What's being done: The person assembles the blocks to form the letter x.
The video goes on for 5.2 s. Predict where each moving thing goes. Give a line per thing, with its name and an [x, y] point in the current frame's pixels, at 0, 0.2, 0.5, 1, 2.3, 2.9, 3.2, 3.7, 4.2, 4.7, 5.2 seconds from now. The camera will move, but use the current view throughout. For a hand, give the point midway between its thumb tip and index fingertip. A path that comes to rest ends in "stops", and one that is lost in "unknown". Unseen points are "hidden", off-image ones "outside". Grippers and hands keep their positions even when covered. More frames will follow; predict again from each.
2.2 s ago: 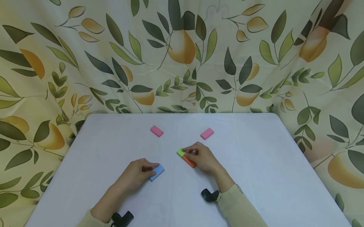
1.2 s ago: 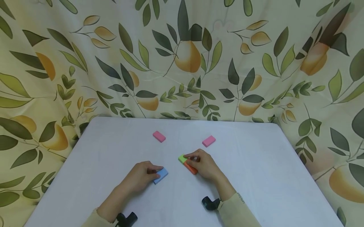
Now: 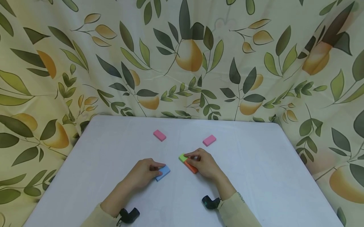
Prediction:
blue rectangular block: [163, 173] [163, 172] [165, 171] [166, 170] [169, 168] [170, 168] [171, 168] [172, 167] [173, 167] stops
left hand: [171, 169] [171, 169] [172, 168] [173, 167] [177, 165] [178, 165] [179, 165] [180, 165] [181, 164] stops

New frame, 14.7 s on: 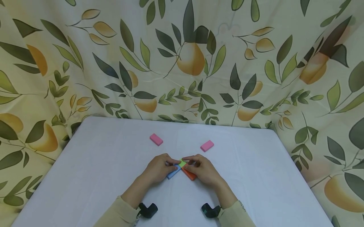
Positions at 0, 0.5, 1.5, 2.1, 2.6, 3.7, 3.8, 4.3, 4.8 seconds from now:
right hand: [190, 163] [190, 163] [198, 156] [209, 149] [215, 145] stops

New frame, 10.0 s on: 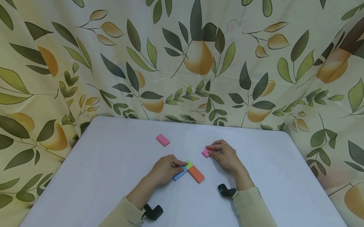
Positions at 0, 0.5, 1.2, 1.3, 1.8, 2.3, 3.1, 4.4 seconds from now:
pink rectangular block: [208, 151] [208, 151] [207, 152] [206, 152] [205, 153] [204, 153] [201, 154] [198, 156]
right hand: [214, 150] [213, 150] [212, 151] [212, 151] [210, 152] [209, 152] [206, 153] [203, 155]

